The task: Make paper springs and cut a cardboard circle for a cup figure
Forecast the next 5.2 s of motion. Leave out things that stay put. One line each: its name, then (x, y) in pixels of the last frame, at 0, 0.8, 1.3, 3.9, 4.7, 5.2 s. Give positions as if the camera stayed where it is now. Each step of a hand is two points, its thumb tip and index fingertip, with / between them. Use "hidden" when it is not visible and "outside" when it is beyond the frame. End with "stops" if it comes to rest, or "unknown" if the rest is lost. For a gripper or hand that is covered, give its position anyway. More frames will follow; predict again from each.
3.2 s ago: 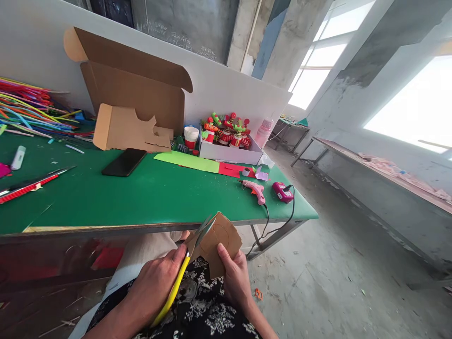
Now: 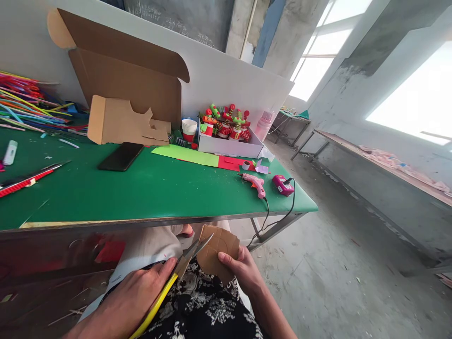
yellow-handled scissors: (174, 276) (174, 277) (174, 276) (195, 246) (178, 240) (196, 251)
brown cardboard circle piece: (218, 251) (219, 253) (216, 254) hidden (235, 216) (234, 221)
left hand: (168, 283)/(179, 267) (165, 281)/(176, 275) (169, 278)/(175, 273) (199, 245)/(201, 256) (188, 241)/(190, 248) (189, 254)/(196, 259)

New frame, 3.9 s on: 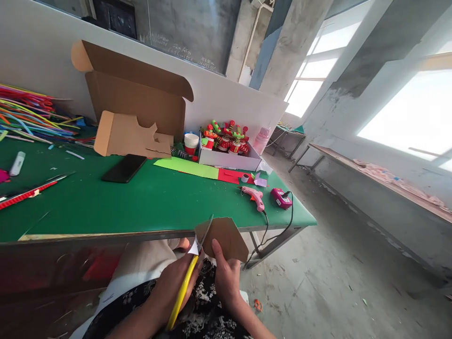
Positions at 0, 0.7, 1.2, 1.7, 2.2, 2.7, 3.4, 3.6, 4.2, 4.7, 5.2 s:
yellow-handled scissors: (193, 262) (177, 255) (194, 267) (195, 267) (196, 267) (196, 269) (197, 270) (197, 270) (197, 273) stops
brown cardboard circle piece: hidden (234, 230) (234, 235) (232, 238) (232, 240) (233, 240) (234, 240) stops
left hand: (197, 260)/(199, 273) (187, 256)/(188, 264) (187, 270)/(194, 276) (186, 277)/(200, 270) (185, 278)/(199, 270) unknown

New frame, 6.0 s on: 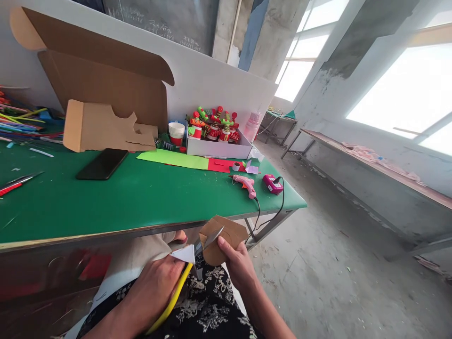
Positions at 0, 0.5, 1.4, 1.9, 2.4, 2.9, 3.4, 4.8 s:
yellow-handled scissors: (189, 266) (189, 267) (190, 269) (190, 271) (190, 271) (190, 272) (191, 273) (191, 276)
brown cardboard circle piece: (222, 238) (222, 239) (225, 244) (226, 244) (224, 245) (225, 246) (225, 247) (228, 250)
right hand: (219, 237)/(215, 230) (220, 238)/(217, 230) (223, 242)/(219, 232) (223, 243)/(220, 228) (223, 244)/(218, 231) (223, 245)/(217, 232) (223, 246)/(218, 232) (226, 249)/(220, 238)

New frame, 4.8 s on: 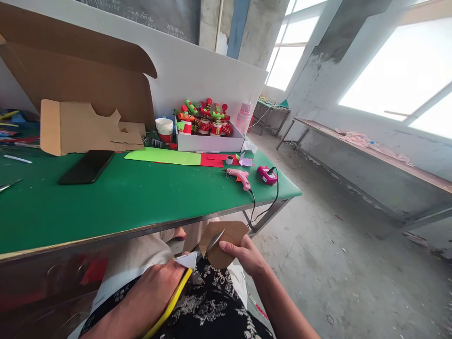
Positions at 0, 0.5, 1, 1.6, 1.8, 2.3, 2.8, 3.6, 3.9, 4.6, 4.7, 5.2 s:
yellow-handled scissors: (189, 271) (182, 245) (191, 246) (193, 250) (194, 251) (194, 253) (194, 257) (192, 264) (192, 262) (193, 265) stops
brown cardboard circle piece: (223, 243) (208, 205) (213, 207) (217, 214) (217, 214) (218, 216) (219, 217) (223, 224) (219, 227) (222, 230) (222, 231) (218, 237)
left hand: (176, 277)/(187, 279) (187, 239)/(194, 235) (185, 252)/(196, 237) unknown
right hand: (220, 243)/(215, 232) (249, 203)/(219, 209) (211, 210)/(210, 209) (215, 216)/(212, 214) (215, 217)/(213, 215) (217, 218)/(215, 216) (218, 222)/(215, 223) (221, 229)/(218, 227) (217, 231)/(214, 229) (222, 235)/(218, 234) (222, 236)/(219, 233) (217, 243)/(217, 247)

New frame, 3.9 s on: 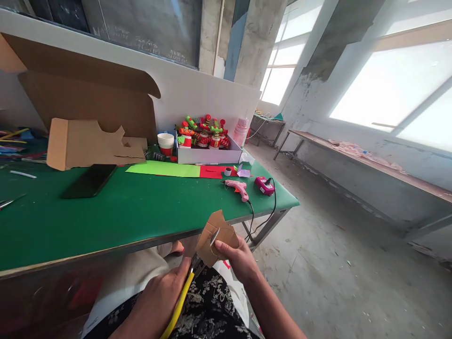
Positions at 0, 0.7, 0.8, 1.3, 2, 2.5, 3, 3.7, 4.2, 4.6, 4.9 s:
brown cardboard circle piece: (218, 238) (221, 241) (221, 243) (217, 249) (214, 242) (213, 244) (214, 245) (217, 252) stops
left hand: (183, 283)/(191, 271) (184, 286)/(189, 278) (183, 287)/(189, 274) (180, 288)/(190, 274) (179, 287)/(188, 267) (178, 281)/(191, 262) (184, 283)/(191, 270) stops
right hand: (216, 243)/(213, 241) (220, 247)/(217, 246) (221, 247)/(217, 245) (216, 255)/(215, 259) (219, 240)/(213, 239) (215, 237)/(209, 239) (215, 238)/(211, 243) (217, 244)/(215, 253) stops

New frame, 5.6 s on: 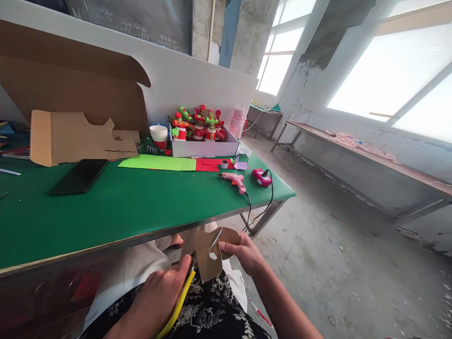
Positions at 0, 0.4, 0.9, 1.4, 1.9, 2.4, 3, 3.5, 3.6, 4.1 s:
yellow-handled scissors: (191, 275) (191, 275) (193, 277) (192, 280) (191, 278) (142, 191) (137, 160) (143, 157) (148, 155) (161, 167)
brown cardboard circle piece: (215, 248) (219, 253) (220, 257) (222, 257) (227, 254) (206, 193) (160, 154) (163, 152) (169, 151) (186, 149)
left hand: (179, 280)/(189, 266) (181, 277)/(192, 267) (180, 278)/(191, 258) (178, 282)/(191, 260) (182, 283)/(192, 269) (157, 177)/(159, 174) (156, 155)/(151, 150) (161, 149)/(154, 149) (163, 147)/(158, 147) (159, 164)/(163, 159)
right hand: (219, 244)/(217, 247) (216, 250)/(219, 257) (217, 258)/(226, 260) (220, 260)/(220, 260) (223, 262)/(221, 260) (195, 195)/(199, 194) (162, 142)/(163, 153) (162, 147)/(162, 152) (166, 147)/(166, 152) (180, 143)/(184, 146)

